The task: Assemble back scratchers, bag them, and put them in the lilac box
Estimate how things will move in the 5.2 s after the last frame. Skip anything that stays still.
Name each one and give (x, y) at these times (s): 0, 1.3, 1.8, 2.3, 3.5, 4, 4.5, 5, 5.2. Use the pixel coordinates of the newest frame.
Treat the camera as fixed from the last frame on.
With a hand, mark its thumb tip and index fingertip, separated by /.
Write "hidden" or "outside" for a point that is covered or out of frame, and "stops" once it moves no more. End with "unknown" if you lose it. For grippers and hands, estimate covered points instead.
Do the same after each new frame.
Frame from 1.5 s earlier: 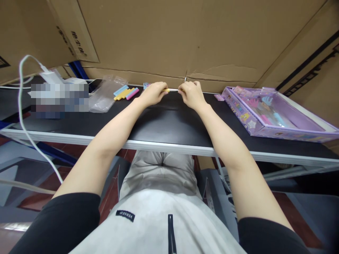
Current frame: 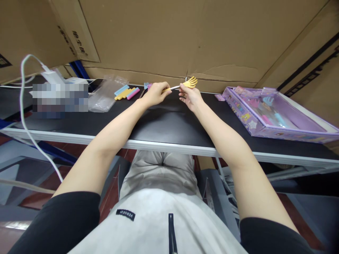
yellow telescopic back scratcher: (175, 87) (182, 77) (188, 80) (178, 84) (184, 74) (185, 79) (180, 85) (175, 91) (175, 91)
left hand: (170, 92)/(169, 92) (147, 83)/(147, 86) (145, 87)/(146, 87) (162, 87)/(162, 91) (155, 76)/(155, 80) (144, 82)/(142, 86) (160, 90)/(156, 94) (169, 94)/(164, 99) (169, 94)/(164, 99)
right hand: (173, 81)/(181, 87) (212, 60)/(211, 76) (226, 73)/(225, 76) (188, 78)/(192, 84) (209, 68)/(210, 73) (227, 77)/(227, 77) (197, 79)/(199, 83) (174, 82)/(182, 89) (173, 83)/(182, 90)

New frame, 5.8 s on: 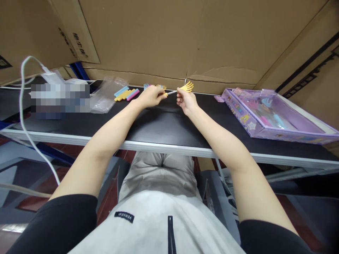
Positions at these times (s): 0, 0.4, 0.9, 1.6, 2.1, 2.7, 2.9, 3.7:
yellow telescopic back scratcher: (173, 92) (178, 80) (186, 81) (177, 92) (166, 94) (172, 100) (178, 100) (188, 98)
left hand: (166, 97)/(162, 100) (152, 86)/(152, 89) (145, 86)/(145, 89) (173, 98)/(170, 102) (170, 93)/(165, 99) (170, 106)/(173, 107) (175, 106)/(173, 105) (174, 104)/(172, 104)
right hand: (174, 87)/(179, 91) (195, 73)/(198, 80) (223, 78)/(222, 79) (172, 81)/(183, 88) (167, 97)/(168, 98) (169, 108)/(170, 106) (177, 108)/(178, 102) (186, 108)/(185, 102)

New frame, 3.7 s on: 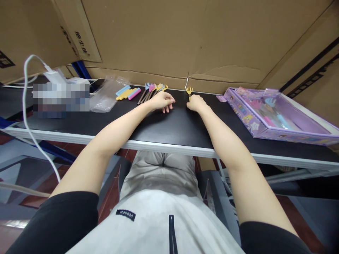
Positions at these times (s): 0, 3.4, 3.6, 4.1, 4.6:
clear plastic bag: hidden (107, 96) (106, 95) (109, 82) (155, 82)
left hand: (175, 103)/(174, 104) (127, 92)/(110, 88) (120, 90)/(98, 87) (105, 73)/(106, 65) (146, 78)/(151, 74)
right hand: (188, 107)/(187, 102) (185, 97)/(185, 94) (185, 97)/(184, 94) (185, 97)/(184, 93) (164, 105)/(167, 83)

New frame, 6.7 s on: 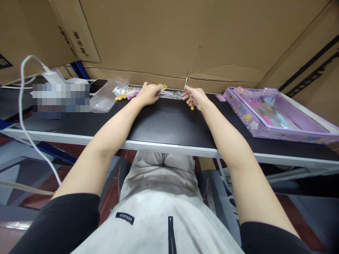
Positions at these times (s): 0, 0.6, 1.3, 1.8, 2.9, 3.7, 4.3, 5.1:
yellow telescopic back scratcher: (191, 103) (191, 99) (192, 98) (187, 88) (173, 95) (174, 95) (167, 95) (160, 96)
clear plastic bag: (151, 92) (143, 91) (141, 91) (138, 90) (144, 92) (145, 93) (149, 95) (150, 93)
left hand: (157, 97)/(160, 97) (152, 96)/(153, 96) (150, 96)/(153, 97) (146, 94)/(150, 96) (156, 99)/(154, 96) (158, 102)/(155, 95) (161, 102)/(159, 99) (160, 99)/(161, 98)
right hand: (180, 88)/(183, 94) (190, 103)/(192, 101) (195, 103)/(196, 100) (194, 93)/(196, 91) (182, 96)/(183, 95) (183, 97)/(186, 94) (174, 100)/(177, 96) (174, 101)/(180, 95)

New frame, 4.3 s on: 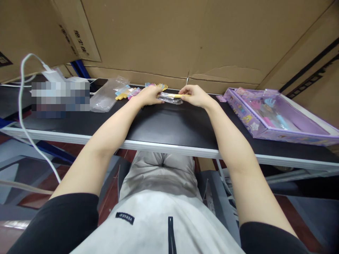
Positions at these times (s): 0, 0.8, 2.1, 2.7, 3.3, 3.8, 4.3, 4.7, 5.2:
yellow telescopic back scratcher: (167, 95) (161, 95) (157, 94) (167, 98) (178, 107) (181, 102) (180, 100) (179, 99) (175, 97)
clear plastic bag: (149, 95) (151, 93) (155, 93) (172, 102) (180, 110) (181, 104) (180, 101) (179, 100) (175, 98)
left hand: (161, 102)/(160, 99) (160, 99)/(162, 97) (161, 98)/(164, 98) (175, 101)/(178, 102) (184, 109)/(193, 110) (179, 105)/(186, 101) (174, 98)/(176, 95) (172, 104)/(177, 99) (167, 99)/(175, 93)
right hand: (174, 100)/(177, 96) (175, 101)/(180, 96) (168, 101)/(175, 99) (177, 89)/(182, 93) (174, 96)/(177, 97) (183, 95)/(184, 94) (182, 93)/(186, 92) (183, 96)/(185, 94) (182, 94)/(182, 93)

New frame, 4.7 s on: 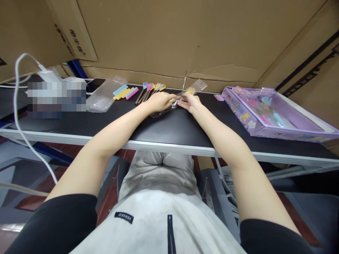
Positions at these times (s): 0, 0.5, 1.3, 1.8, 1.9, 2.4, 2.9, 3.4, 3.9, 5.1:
yellow telescopic back scratcher: (177, 98) (173, 96) (154, 99) (154, 99) (155, 99) (155, 99) (155, 99) (155, 99) (151, 99) (150, 99)
clear plastic bag: (177, 99) (173, 97) (155, 99) (155, 99) (155, 99) (155, 99) (155, 99) (155, 99) (151, 99) (150, 99)
small pink label card: hidden hidden hidden hidden hidden (217, 96) (217, 96) (212, 79) (192, 81) (186, 88)
left hand: (170, 103)/(176, 99) (165, 98)/(173, 92) (149, 100)/(154, 95) (151, 102)/(152, 96) (151, 101)/(154, 95) (151, 99)/(154, 96) (154, 100)/(154, 98) (153, 98)/(156, 97) (169, 95)/(172, 91) (184, 98)/(182, 95)
right hand: (181, 95)/(183, 93) (180, 94)/(180, 92) (188, 93)/(188, 91) (217, 100)/(217, 97) unknown

